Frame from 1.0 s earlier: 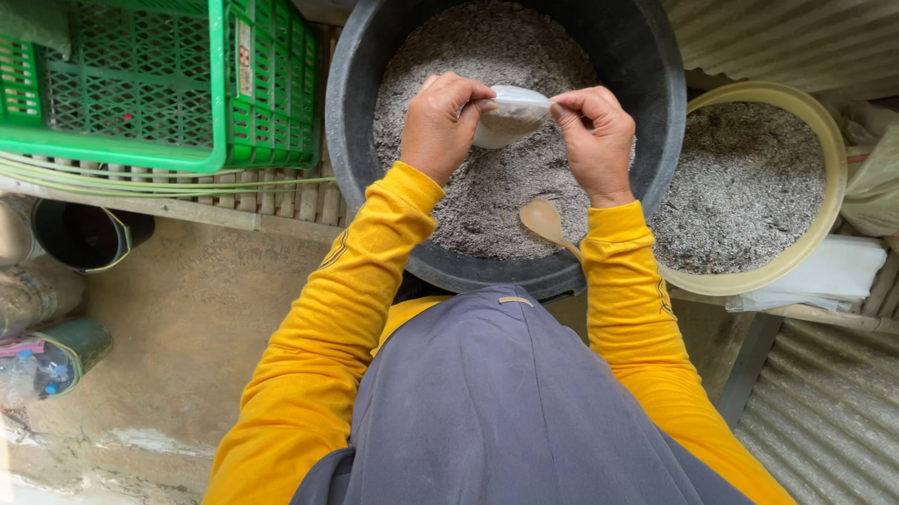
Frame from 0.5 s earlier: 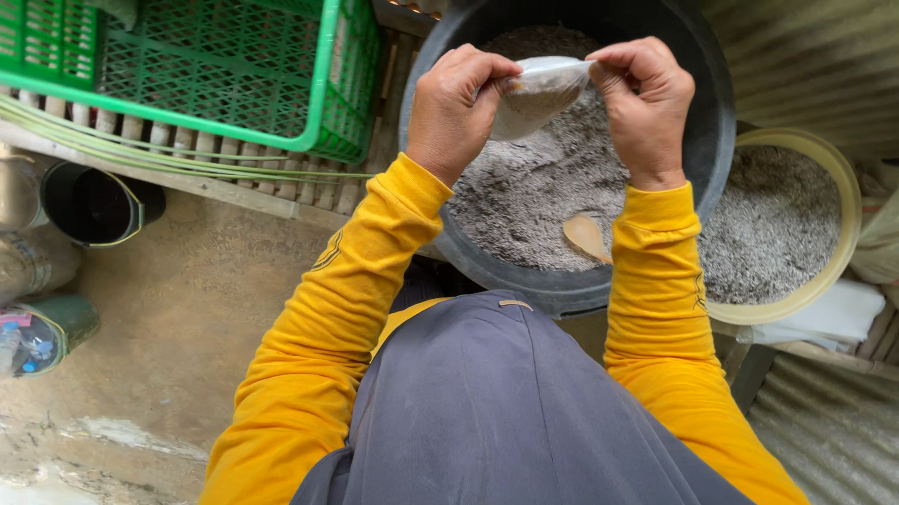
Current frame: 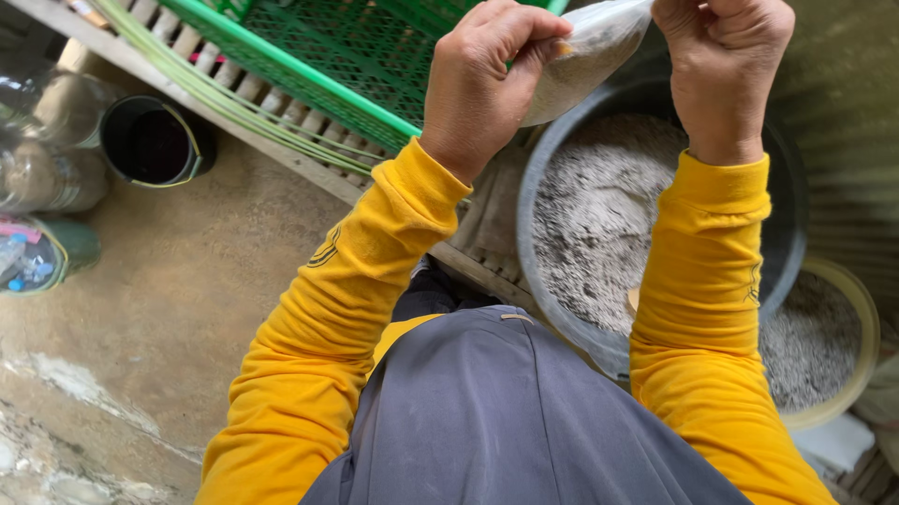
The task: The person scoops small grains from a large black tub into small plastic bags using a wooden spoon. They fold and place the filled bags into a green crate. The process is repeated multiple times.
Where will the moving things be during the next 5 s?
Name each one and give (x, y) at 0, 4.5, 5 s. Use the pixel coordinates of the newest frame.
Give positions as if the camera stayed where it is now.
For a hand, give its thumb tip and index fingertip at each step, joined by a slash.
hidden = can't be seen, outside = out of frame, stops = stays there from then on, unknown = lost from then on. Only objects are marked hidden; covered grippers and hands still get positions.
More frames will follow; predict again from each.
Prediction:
grain-filled small plastic bag: (583, 59) (265, 39) (227, 3)
left hand: (553, 37)/(559, 25) (241, 61)/(235, 62) (223, 28)/(232, 35)

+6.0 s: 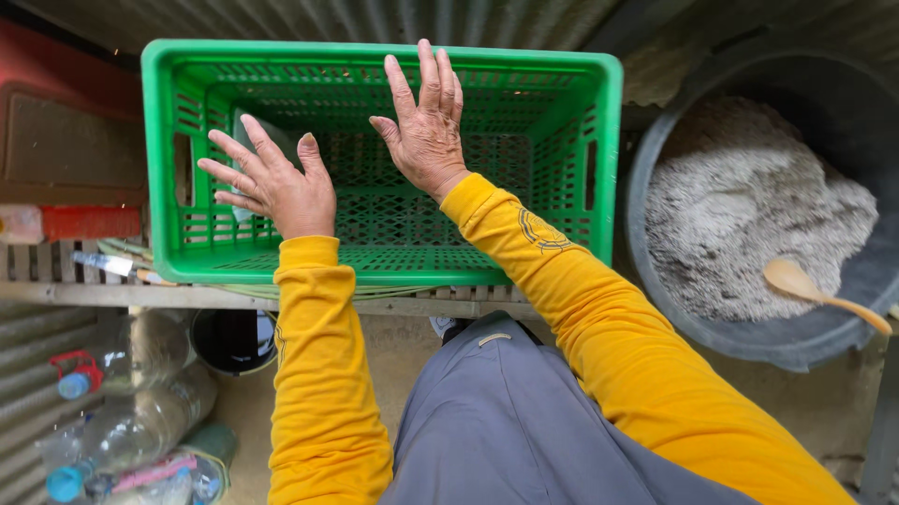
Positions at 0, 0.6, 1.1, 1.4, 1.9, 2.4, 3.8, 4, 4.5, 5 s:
left hand: (309, 135)/(246, 116) (708, 164)/(684, 113) (884, 252)/(892, 206) outside outside outside outside outside outside outside
right hand: (376, 119)/(391, 60) (793, 180)/(854, 159) outside outside outside outside outside outside outside outside

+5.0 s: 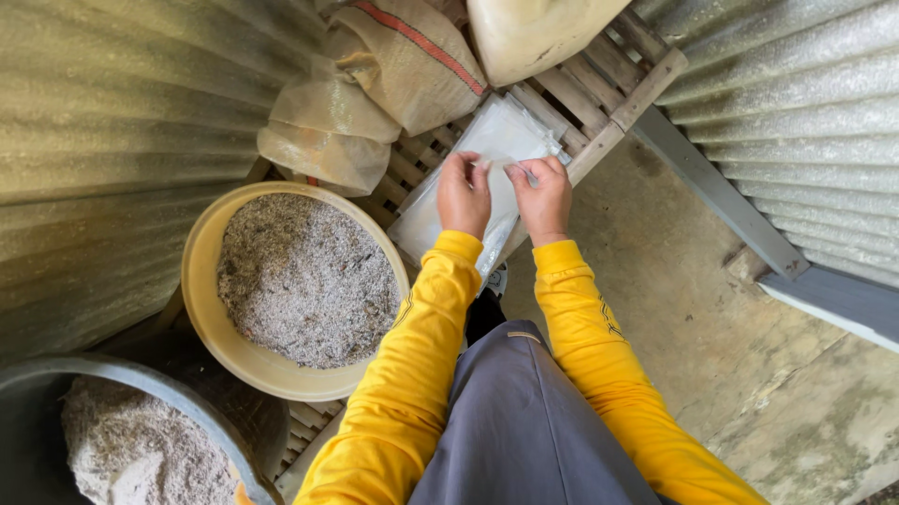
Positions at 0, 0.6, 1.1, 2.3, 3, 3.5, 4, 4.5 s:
small clear plastic bag: (492, 182) (417, 158) (196, 246) (24, 504) (73, 470) (98, 429) (101, 413) (79, 424)
left hand: (487, 164)/(476, 158) (440, 152)/(427, 160) (153, 310)/(166, 310) outside outside (50, 478)/(72, 472) (82, 468)/(92, 461) (58, 474)/(51, 470)
right hand: (508, 169)/(518, 168) (440, 164)/(439, 164) (166, 329)/(152, 316) outside (34, 496)/(39, 494) (57, 499)/(67, 496) (52, 449)/(60, 453) (20, 504)/(14, 497)

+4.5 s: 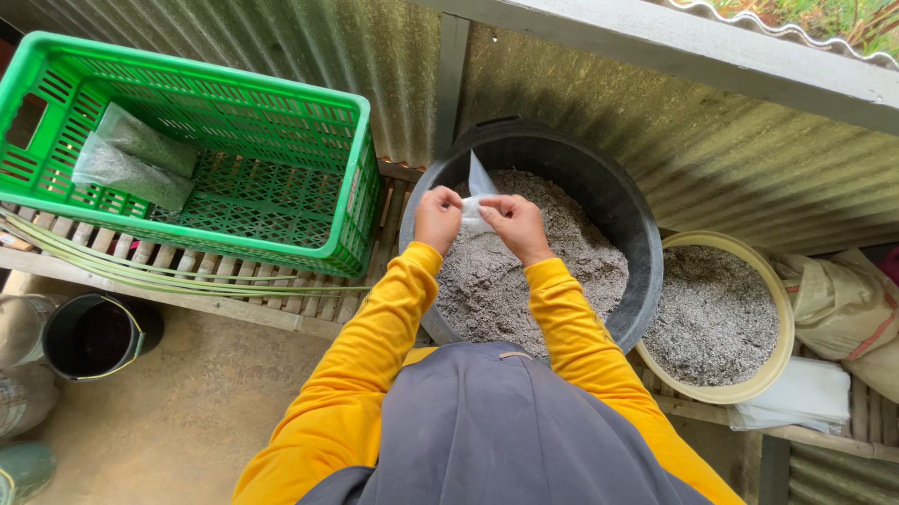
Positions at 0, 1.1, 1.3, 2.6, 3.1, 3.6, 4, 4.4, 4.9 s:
small clear plastic bag: (478, 201) (482, 238) (489, 220) (495, 234) (494, 229) (500, 213) (455, 212) (500, 219) (494, 207)
wooden spoon: (596, 349) (596, 349) (596, 349) (596, 349) (596, 349) (596, 349) (596, 349) (596, 349) (571, 326)
left hand: (455, 209)/(460, 204) (469, 225)/(477, 220) (478, 219)/(485, 210) (478, 237)/(486, 234) (481, 223)/(489, 212) (486, 226)/(495, 208) (492, 224)/(506, 213) (487, 217)/(497, 205) (484, 212)/(484, 183)
right hand: (482, 212)/(481, 204) (496, 228)/(491, 224) (494, 237)/(485, 228) (509, 237)/(503, 227) (508, 231)/(500, 222) (507, 225)/(503, 212) (507, 239)/(496, 225) (506, 235)/(504, 228) (571, 311)/(591, 309)

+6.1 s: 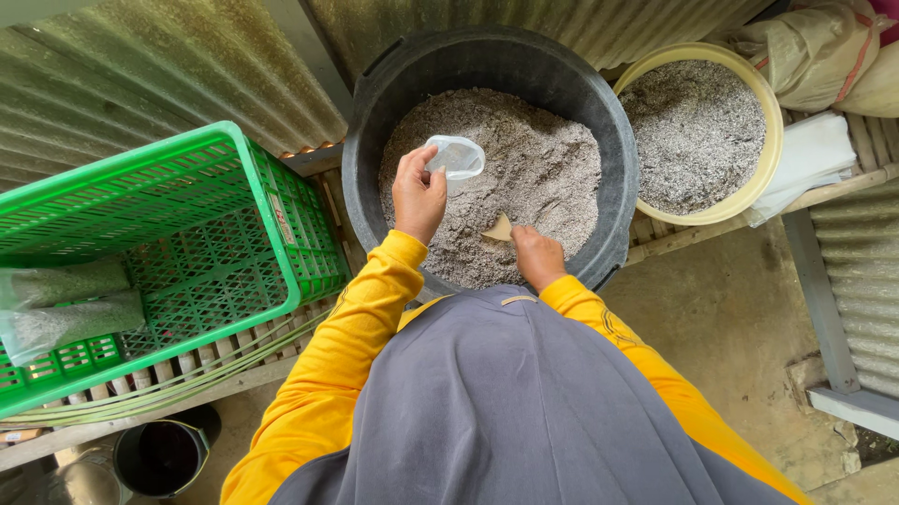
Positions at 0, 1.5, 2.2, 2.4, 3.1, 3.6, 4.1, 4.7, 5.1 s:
small clear plastic bag: (455, 159) (472, 183) (417, 207) (427, 203) (486, 184) (491, 174) (477, 158) (451, 143) (452, 150)
wooden spoon: (506, 233) (553, 202) (497, 188) (500, 185) (497, 145) (508, 119) (484, 84) (531, 193) (518, 214)
left hand: (442, 170)/(435, 147) (459, 184)/(458, 165) (472, 187)/(468, 159) (471, 187)/(465, 159) (469, 188)/(470, 163) (469, 179)/(473, 156) (461, 170)/(471, 150) (446, 162)/(438, 142) (445, 165)/(437, 145)
right hand: (516, 242)/(518, 238) (578, 218)/(573, 211) (521, 210)/(522, 195) (530, 213)/(532, 195) (510, 176)/(509, 176) (519, 147)/(521, 160) (491, 127)/(494, 122) (540, 203)/(542, 203) (530, 221)/(533, 221)

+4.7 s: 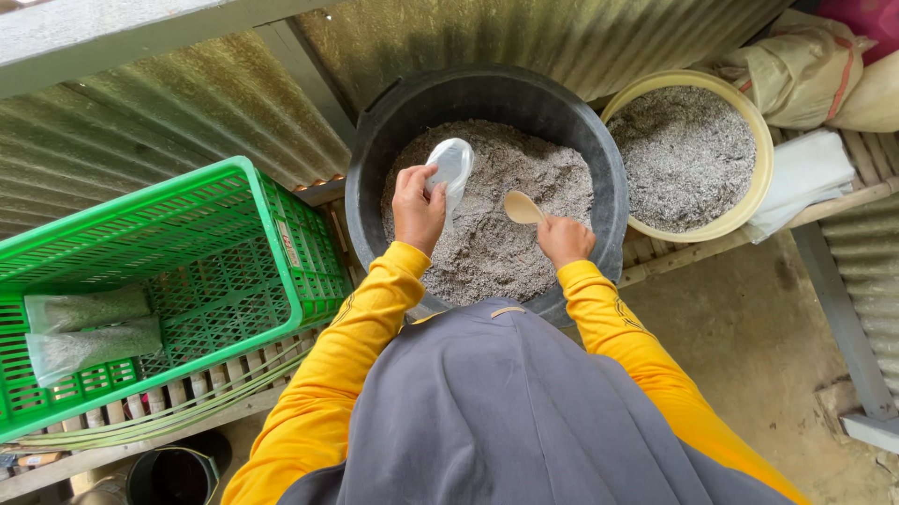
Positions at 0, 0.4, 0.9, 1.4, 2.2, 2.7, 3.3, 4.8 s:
small clear plastic bag: (449, 168) (451, 175) (466, 178) (466, 170) (449, 177) (451, 178) (459, 178) (448, 177)
wooden spoon: (530, 213) (519, 233) (536, 190) (489, 181) (534, 228) (516, 245) (497, 188) (525, 235)
left hand: (445, 186)/(437, 168) (445, 189)/(436, 171) (461, 196)/(452, 170) (467, 191)/(454, 165) (447, 198)/(435, 175) (448, 198)/(438, 177) (460, 198)/(451, 177) (437, 200)/(435, 176)
right hand: (540, 222)/(542, 223) (531, 240)/(534, 240) (561, 210)/(558, 202) (506, 207)/(509, 187) (545, 246)/(546, 237) (535, 259)/(528, 252) (514, 216)/(516, 193) (544, 254)/(537, 243)

